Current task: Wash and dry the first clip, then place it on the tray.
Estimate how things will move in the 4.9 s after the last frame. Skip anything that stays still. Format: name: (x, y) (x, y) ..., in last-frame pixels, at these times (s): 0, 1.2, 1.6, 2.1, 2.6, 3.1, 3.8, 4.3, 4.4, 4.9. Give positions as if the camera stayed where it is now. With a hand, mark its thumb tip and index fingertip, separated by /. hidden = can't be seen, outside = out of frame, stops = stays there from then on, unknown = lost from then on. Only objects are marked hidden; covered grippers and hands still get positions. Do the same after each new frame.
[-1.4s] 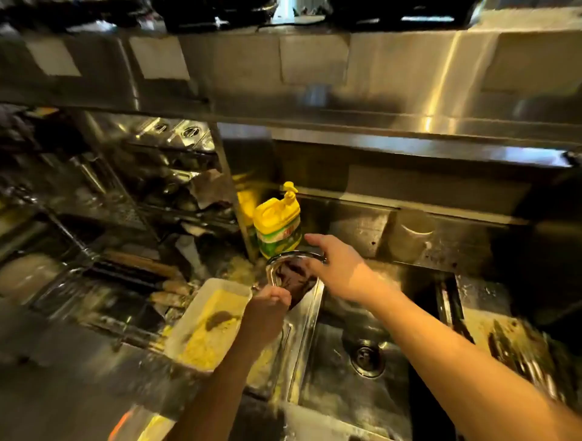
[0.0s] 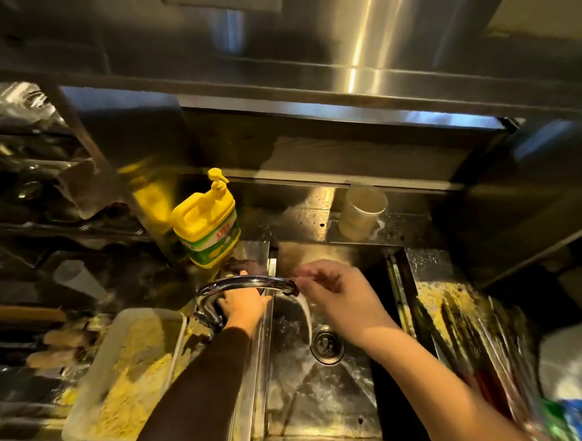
dark brown cloth: (242, 269) (419, 370) (452, 375) (451, 367) (359, 353) (300, 332) (329, 315) (335, 317) (328, 318) (343, 321)
curved chrome faucet: (227, 283) (223, 270) stops
clear plastic tongs: (509, 364) (509, 364) (516, 356) (524, 336) (420, 327) (333, 347) (327, 332) (339, 331) (341, 331) (337, 329)
left hand: (269, 295)/(243, 280) (413, 355)/(429, 359) (440, 356)/(458, 367) (442, 355)/(453, 356) (347, 345)/(363, 341) (290, 296)/(298, 299) (314, 295)/(325, 303) (318, 298)/(329, 303) (319, 296)/(333, 306) (314, 301)/(323, 308)
right hand: (299, 280)/(290, 275) (479, 368)/(470, 362) (522, 410)/(545, 380) (572, 389)/outside (463, 393)/(455, 398) (358, 420)/(355, 399) (350, 408)/(349, 394) (367, 407)/(372, 406) (368, 407)/(369, 406) (363, 404)/(365, 404)

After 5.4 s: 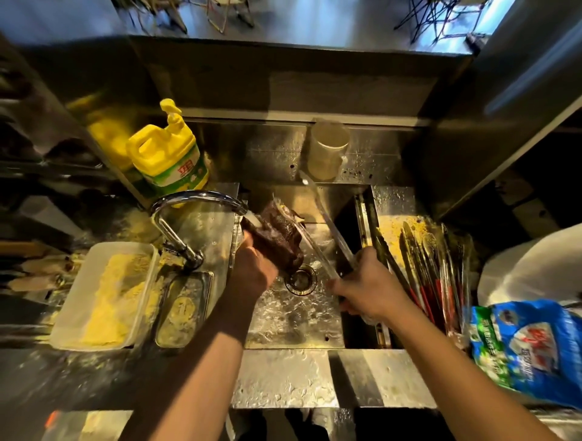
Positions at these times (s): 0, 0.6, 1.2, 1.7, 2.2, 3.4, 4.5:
dark brown cloth: (277, 239) (278, 240) (302, 247) (291, 244) (281, 248) (556, 344) outside
clear plastic tongs: (323, 241) (286, 259) (287, 251) (288, 251) (299, 256) outside hidden
left hand: (250, 228)/(276, 224) (267, 224)/(281, 230) (278, 230)/(286, 239) (277, 231)/(294, 242) (266, 229)/(270, 238) (570, 317)/outside outside
right hand: (325, 279)/(347, 263) (320, 306)/(309, 300) (311, 303)/(307, 304) (315, 304)/(311, 304) (332, 306)/(328, 308) outside unknown

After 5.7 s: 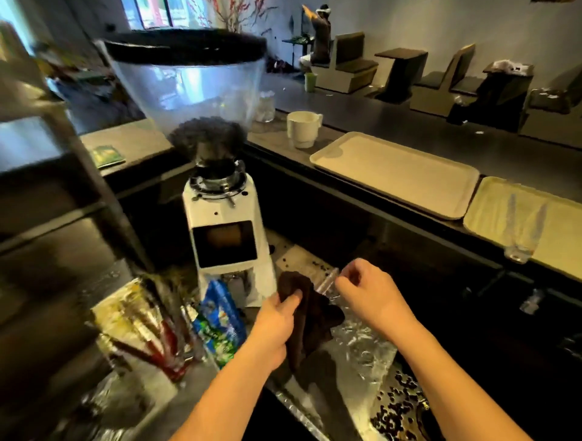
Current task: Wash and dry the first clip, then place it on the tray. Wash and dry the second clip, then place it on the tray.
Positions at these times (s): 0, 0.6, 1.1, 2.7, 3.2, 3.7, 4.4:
dark brown cloth: (307, 316) (113, 387) (125, 375) outside outside outside outside
clear plastic tongs: (179, 317) (179, 317) (168, 304) outside outside outside outside
left hand: (300, 293)/(306, 292) (100, 368)/(114, 363) (113, 359)/(119, 362) outside outside outside outside
right hand: (334, 278)/(340, 283) (157, 336)/(160, 332) (166, 336)/(175, 314) outside outside outside outside

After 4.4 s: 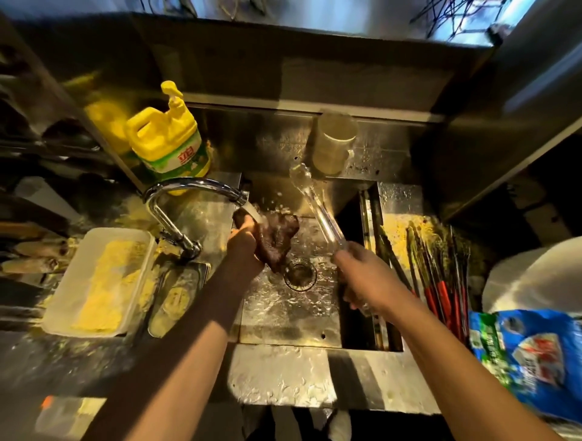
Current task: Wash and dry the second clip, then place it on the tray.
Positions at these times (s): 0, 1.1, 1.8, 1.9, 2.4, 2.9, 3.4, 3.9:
dark brown cloth: (273, 235) (291, 241) (281, 239) (297, 241) (266, 251) (284, 261) (328, 258) outside
clear plastic tongs: (323, 216) (282, 240) (281, 245) (282, 237) (295, 251) (340, 234) (396, 233) outside
left hand: (257, 218)/(268, 220) (271, 220)/(286, 232) (276, 223)/(286, 229) (273, 222)/(287, 230) (249, 220)/(259, 236) (269, 239)/(276, 246) (329, 231)/(333, 234) outside
right hand: (330, 250)/(329, 250) (306, 297)/(303, 290) (303, 297)/(302, 290) (306, 295)/(301, 293) (338, 308)/(333, 294) (344, 258)/(359, 244) (403, 247)/(389, 273) outside

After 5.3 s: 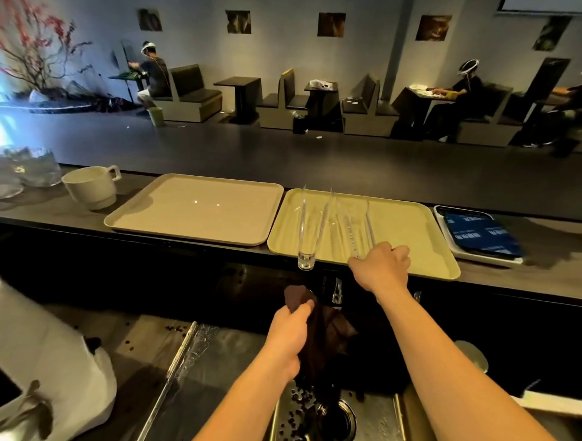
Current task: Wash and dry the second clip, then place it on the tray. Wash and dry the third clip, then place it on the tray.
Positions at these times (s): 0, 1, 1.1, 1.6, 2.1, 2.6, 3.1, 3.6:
dark brown cloth: (322, 336) (195, 393) (144, 428) outside outside outside outside outside
clear plastic tongs: (358, 232) (338, 257) (338, 257) hidden hidden hidden hidden hidden
left hand: (311, 303)/(317, 306) (178, 364)/(184, 367) (123, 396)/(132, 397) outside outside outside outside outside
right hand: (352, 259)/(378, 255) (175, 319)/(179, 313) (119, 360)/(121, 352) outside outside outside outside outside

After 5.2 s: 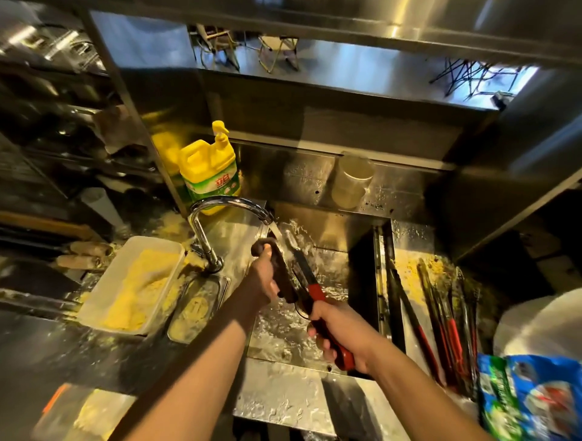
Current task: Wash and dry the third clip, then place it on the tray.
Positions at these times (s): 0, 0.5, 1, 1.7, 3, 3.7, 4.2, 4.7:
dark brown cloth: (278, 268) (308, 272) (310, 271) (312, 270) (293, 268) hidden hidden (315, 265)
red-handled metal tongs: (314, 291) (326, 287) (322, 283) (324, 290) (331, 291) (321, 296) (325, 286) (329, 280)
left hand: (270, 244)/(287, 254) (298, 258)/(303, 254) unknown
right hand: (311, 318)/(307, 316) (319, 318)/(320, 317) (319, 313)/(320, 311) (318, 322)/(321, 318) (333, 316)/(328, 298) (319, 329)/(315, 317) (322, 315)/(319, 306) (330, 313)/(330, 308)

